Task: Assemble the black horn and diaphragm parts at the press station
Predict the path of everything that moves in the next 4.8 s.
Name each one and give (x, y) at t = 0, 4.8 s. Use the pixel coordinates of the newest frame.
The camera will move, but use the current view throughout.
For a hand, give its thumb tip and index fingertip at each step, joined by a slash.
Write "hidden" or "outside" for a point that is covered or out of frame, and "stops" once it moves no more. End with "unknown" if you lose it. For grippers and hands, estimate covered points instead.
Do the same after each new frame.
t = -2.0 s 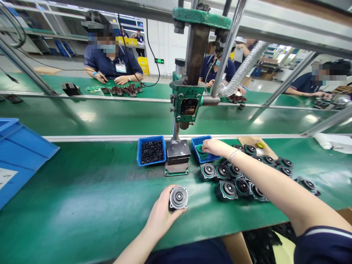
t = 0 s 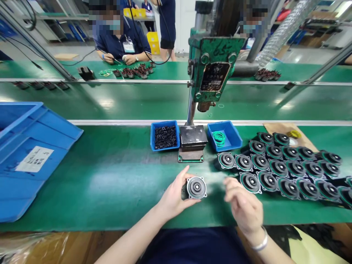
right hand: (228, 194)/(218, 195) (328, 124)/(320, 125)

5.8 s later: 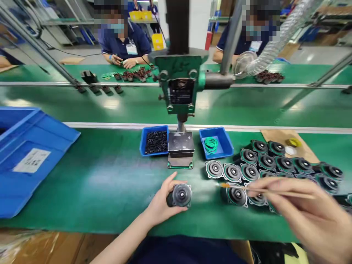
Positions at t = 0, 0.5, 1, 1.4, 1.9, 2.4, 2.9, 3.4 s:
black round horn housing: (181, 195) (184, 195) (184, 196) (184, 197) (185, 196) (184, 197) (122, 163) (119, 142)
small wooden brush with orange tip: (267, 191) (187, 180) (188, 182) (189, 213) (171, 197) (181, 215) (208, 201) (276, 219)
left hand: (186, 206)/(176, 173) (186, 211)/(176, 172) (186, 210)/(176, 172) (187, 207)/(174, 175) (184, 204)/(173, 175) (187, 209)/(176, 174) (127, 171)/(124, 157) (132, 163)/(124, 148)
right hand: (272, 189)/(273, 188) (188, 183)/(187, 182) (191, 183)/(190, 183) (190, 217)/(193, 216) (166, 229)/(163, 222) (179, 255)/(174, 245) (223, 241)/(208, 229) (264, 220)/(264, 217)

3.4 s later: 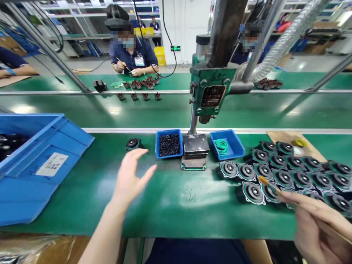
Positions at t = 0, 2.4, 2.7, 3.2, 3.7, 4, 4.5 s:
small wooden brush with orange tip: (300, 209) hidden (292, 179) (234, 184) (212, 182) (219, 196) (199, 199)
small blue bin of black washers: (169, 144) hidden (91, 171) stops
black round horn housing: (228, 169) (228, 169) (228, 169) (200, 197) (201, 198) (202, 199) (206, 199)

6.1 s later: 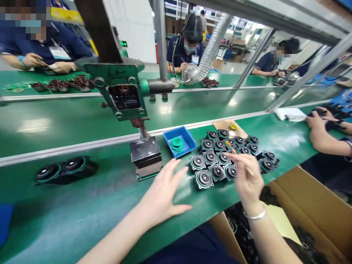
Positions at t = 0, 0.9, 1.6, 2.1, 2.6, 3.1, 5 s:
small wooden brush with orange tip: (235, 154) (159, 178) (126, 184) (133, 179) (125, 197) (109, 214) (241, 117)
bunch of four black horn housings: (207, 168) (150, 207) stops
left hand: (188, 205)/(187, 170) (149, 234)/(153, 191) (118, 215)/(123, 180) (136, 214)/(130, 175) (137, 213)/(130, 176) (137, 214)/(127, 174) unknown
right hand: (237, 165)/(230, 155) (168, 204)/(158, 193) (129, 181)/(126, 184) (134, 184)/(132, 184) (126, 201)/(119, 200) (110, 224)/(101, 225) (243, 113)/(242, 114)

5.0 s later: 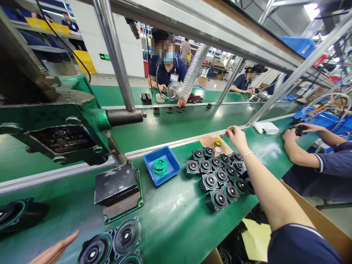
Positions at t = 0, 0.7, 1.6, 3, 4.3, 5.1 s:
small wooden brush with orange tip: (224, 135) (201, 150) (122, 220) outside outside outside
right hand: (226, 131)/(225, 132) (213, 160)/(209, 154) (127, 224)/(124, 224) outside outside outside

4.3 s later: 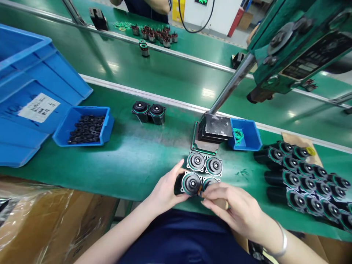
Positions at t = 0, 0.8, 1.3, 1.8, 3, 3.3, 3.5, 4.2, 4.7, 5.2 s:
small wooden brush with orange tip: (212, 198) (198, 180) (179, 192) (219, 188) (240, 187) (240, 213) (239, 204) (237, 197) (224, 182) (190, 143)
bunch of four black horn housings: (202, 175) (202, 175) (202, 175) (202, 175) (202, 175) (202, 175) (202, 175) (202, 175) (199, 174) (169, 142)
left hand: (187, 193)/(182, 160) (189, 196)/(183, 160) (189, 195)/(182, 160) (188, 193)/(182, 161) (212, 194)/(215, 166) (209, 193)/(216, 167) (210, 194)/(214, 167) (210, 198)/(212, 168) (196, 194)/(193, 154) (168, 157)/(159, 124)
right hand: (209, 207)/(209, 203) (192, 183)/(194, 184) (187, 206)/(181, 204) (240, 209)/(228, 209) (241, 189)/(238, 184) (234, 218)/(236, 214) (229, 208)/(232, 206) (251, 234)/(235, 220) (209, 188)/(210, 185) (172, 153)/(173, 150)

